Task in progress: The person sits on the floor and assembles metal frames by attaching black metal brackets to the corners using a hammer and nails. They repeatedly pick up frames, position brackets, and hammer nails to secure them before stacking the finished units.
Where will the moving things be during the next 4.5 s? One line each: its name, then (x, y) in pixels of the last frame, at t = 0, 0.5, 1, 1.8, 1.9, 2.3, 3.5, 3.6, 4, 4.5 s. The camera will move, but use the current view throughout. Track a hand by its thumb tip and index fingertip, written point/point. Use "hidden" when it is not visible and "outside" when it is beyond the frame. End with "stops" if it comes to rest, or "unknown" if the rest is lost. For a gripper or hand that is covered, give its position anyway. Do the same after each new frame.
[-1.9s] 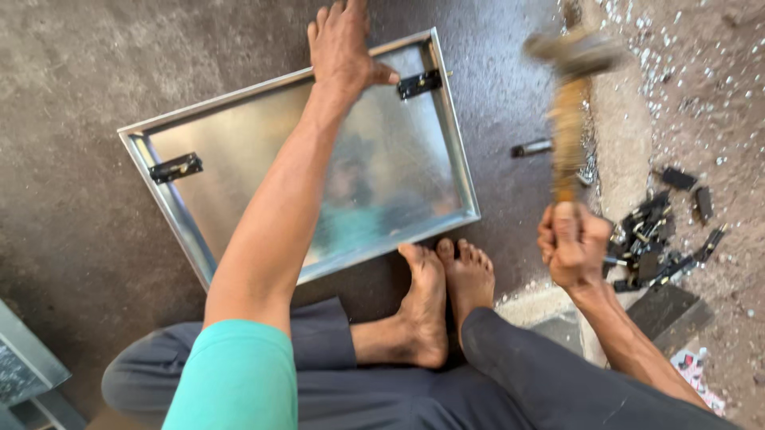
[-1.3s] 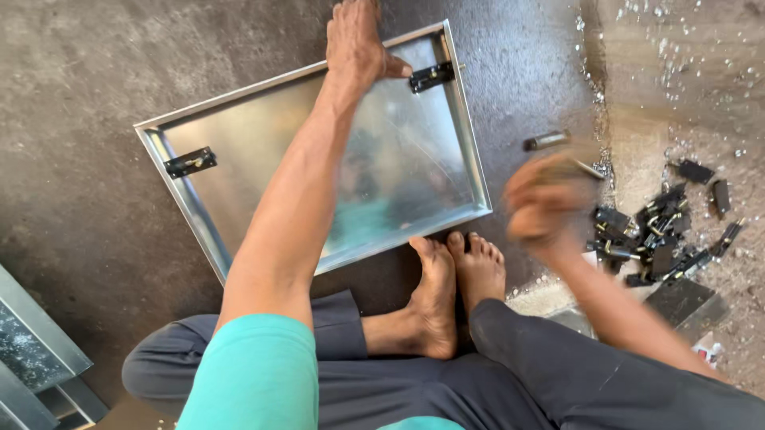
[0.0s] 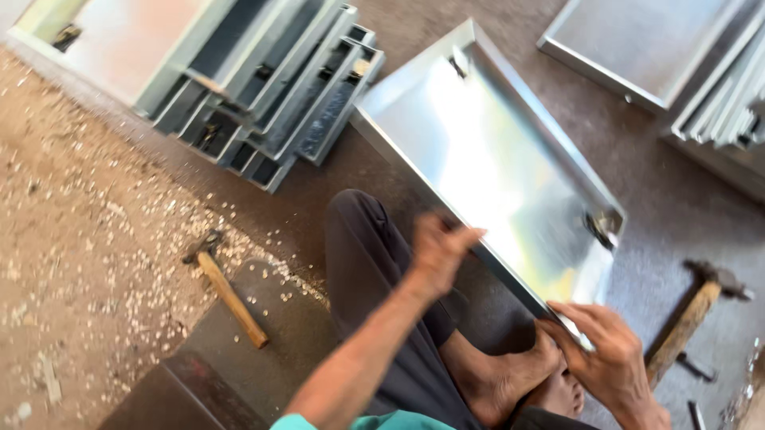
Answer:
shallow sheet-metal tray frame: (496, 185) (351, 78) outside hidden hidden hidden hidden hidden hidden hidden
shallow sheet-metal tray frame: (639, 38) (639, 38) (639, 38) (561, 127) (497, 195) (462, 170) (463, 234) stops
black latch bracket with brass pin: hidden hidden hidden hidden hidden hidden outside (564, 428) (515, 329) (526, 325)
right hand: (553, 327)/(559, 303) (476, 244)/(474, 232) (486, 273)/(485, 261) (593, 372)/(601, 359) (580, 353)/(609, 316) (534, 359)/(537, 348) outside outside outside outside

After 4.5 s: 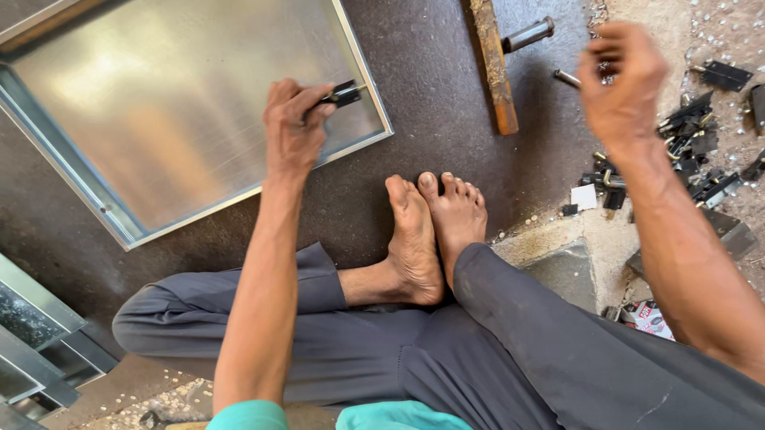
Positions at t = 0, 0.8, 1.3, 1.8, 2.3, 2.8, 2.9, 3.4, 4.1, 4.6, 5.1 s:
shallow sheet-metal tray frame: (179, 93) (178, 105) (212, 112) stops
wooden-handled hammer: (491, 54) (491, 54) (491, 54) (470, 94) (429, 102) (534, 162) (519, 182) (554, 206) (596, 148) (520, 150) (561, 178)
black latch bracket with brass pin: (341, 94) (342, 85) (365, 74) (367, 74) (365, 73) (361, 90) (392, 94) stops
thin steel punch: (568, 79) (568, 79) (568, 79) (568, 79) (568, 79) (568, 79) (568, 79) (497, 67) (383, 49) (358, 60) (513, 244)
thick dark steel punch: (527, 35) (527, 35) (527, 35) (527, 35) (527, 35) (527, 35) (527, 35) (527, 35) (527, 35) (527, 35) (555, 10)
left hand: (329, 105)/(329, 89) (342, 99)/(332, 80) (361, 87)/(350, 70) (362, 84)/(351, 75) (360, 77)/(349, 82) (372, 99)/(374, 74) (449, 105)/(468, 90) (435, 57)/(448, 24) (378, 61)/(384, 46) (371, 55)/(377, 48) (556, 29)/(542, 17)
right hand: (596, 55)/(596, 42) (362, 96)/(376, 95) (460, 74)/(491, 57) (479, 159)/(482, 160) (447, 154)/(460, 159) (540, 210)/(549, 224) (532, 228)/(542, 240) (565, 251)/(575, 259) (543, 180)/(532, 182) (532, 192)/(534, 213) (567, 216)/(564, 240)

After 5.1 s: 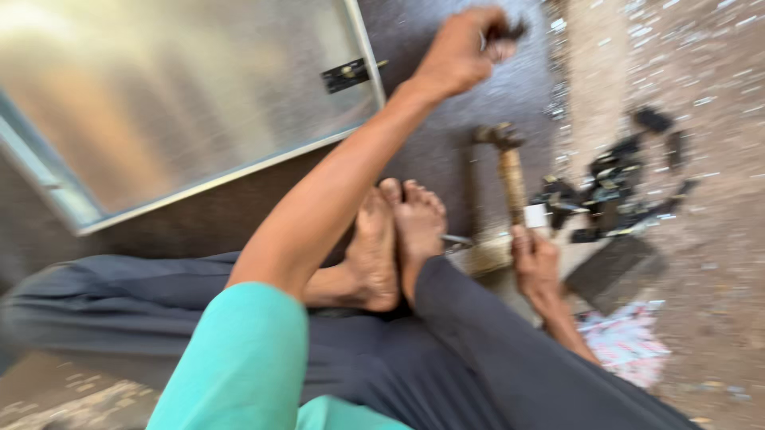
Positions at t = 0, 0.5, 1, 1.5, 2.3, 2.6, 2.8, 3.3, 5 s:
shallow sheet-metal tray frame: (173, 84) (173, 84) (173, 84) (173, 84) (173, 84) (198, 97) (17, 124) (196, 104) hidden
wooden-handled hammer: (512, 185) (475, 157) (411, 121) (431, 161) (554, 201) (554, 201) (554, 201) (497, 188) (431, 135)
thick dark steel punch: (508, 32) (347, 51) (359, 61) (344, 73) (491, 221) stops
left hand: (509, 50)/(497, 38) (344, 56)/(347, 28) (355, 65)/(367, 46) (356, 68)/(357, 41) (341, 141)/(328, 124) (339, 161)/(318, 157) (278, 66)/(242, 51) (341, 138)/(322, 132) unknown
right hand: (518, 227)/(515, 251) (494, 198)/(500, 224) (457, 175)/(470, 191) (460, 204)/(465, 199) (566, 89)/(572, 93) (453, 140)/(458, 128) (351, 78)/(359, 33) (514, 220)/(539, 210) (459, 185)/(459, 192)

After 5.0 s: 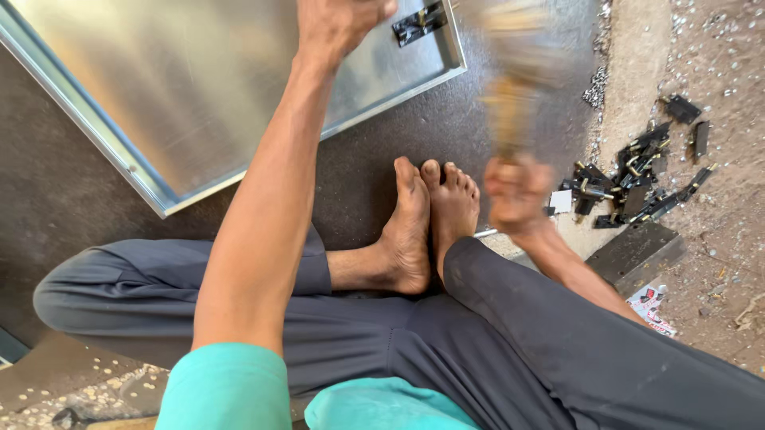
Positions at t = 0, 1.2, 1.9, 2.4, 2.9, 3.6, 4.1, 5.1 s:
shallow sheet-metal tray frame: hidden (228, 58) (252, 0) outside (213, 16) (218, 31) stops
wooden-handled hammer: (512, 107) (739, 121) (545, 148) (531, 153) stops
black latch bracket with brass pin: hidden hidden hidden hidden hidden (638, 138) (362, 66) outside
right hand: (501, 165)/(494, 173) (515, 175)/(503, 178) (542, 187)/(557, 168) (461, 71)/(487, 23) (512, 162)/(519, 146) (633, 131)/(639, 121) (606, 94)/(606, 95) outside

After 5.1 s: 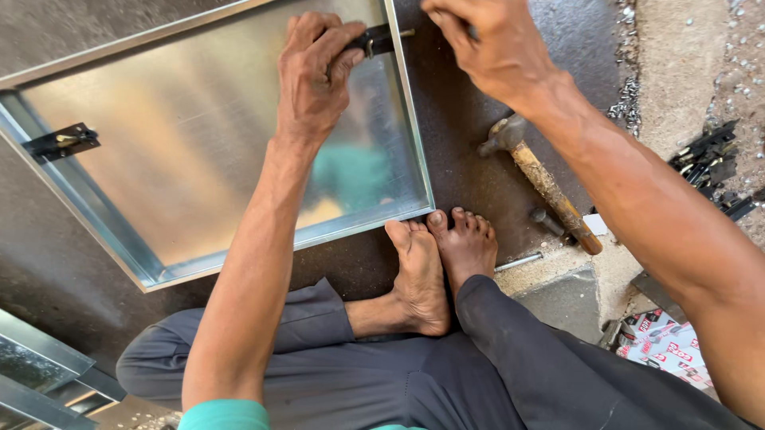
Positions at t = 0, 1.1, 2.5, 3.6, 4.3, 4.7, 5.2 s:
wooden-handled hammer: (547, 189) (532, 182) (682, 166) (575, 89) (517, 60) (585, 134) (601, 138)
black latch bracket with brass pin: (373, 42) (377, 21) outside stops
thin steel punch: (519, 262) (519, 262) (519, 262) outside outside (548, 100) (548, 100)
thick dark steel punch: (547, 223) (547, 223) (547, 223) (547, 223) (547, 223) (547, 223) (554, 205)
left hand: (358, 58)/(356, 28) (371, 38)/(357, 14) (499, 211)/(510, 200) outside outside (521, 207)/(549, 195) (552, 213)/(547, 198)
right hand: (440, 15)/(430, 9) (535, 204)/(564, 195) (663, 194)/(635, 214) (581, 174)/(571, 195) (545, 126)/(552, 159) (588, 184)/(595, 210) (605, 189)/(614, 210)

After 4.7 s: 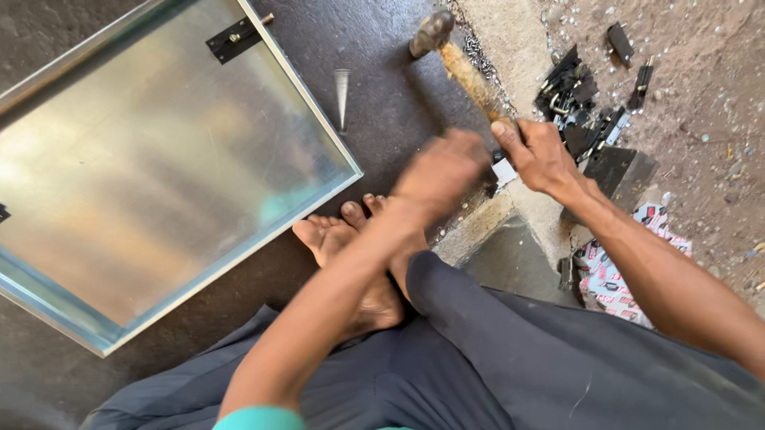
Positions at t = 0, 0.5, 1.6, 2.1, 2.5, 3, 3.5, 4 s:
shallow sheet-metal tray frame: (149, 167) (149, 167) (149, 167) (149, 167) (149, 167) (149, 167) (155, 182) outside
wooden-handled hammer: (472, 84) (486, 82) outside outside (416, 83) (518, 225) stops
thick dark steel punch: (489, 180) (468, 158) outside outside outside (506, 108) stops
left hand: (447, 170)/(467, 150) (471, 165)/(463, 153) outside outside outside (262, 70)/(242, 51) (270, 260)/(253, 253) (51, 190)/(24, 200)
right hand: (495, 128)/(514, 150) (511, 127)/(530, 144) (475, 62)/(483, 96) (430, 11)/(434, 33) (446, 143)/(452, 150) (512, 110)/(520, 103) (507, 70)/(511, 65) (252, 67)/(258, 31)

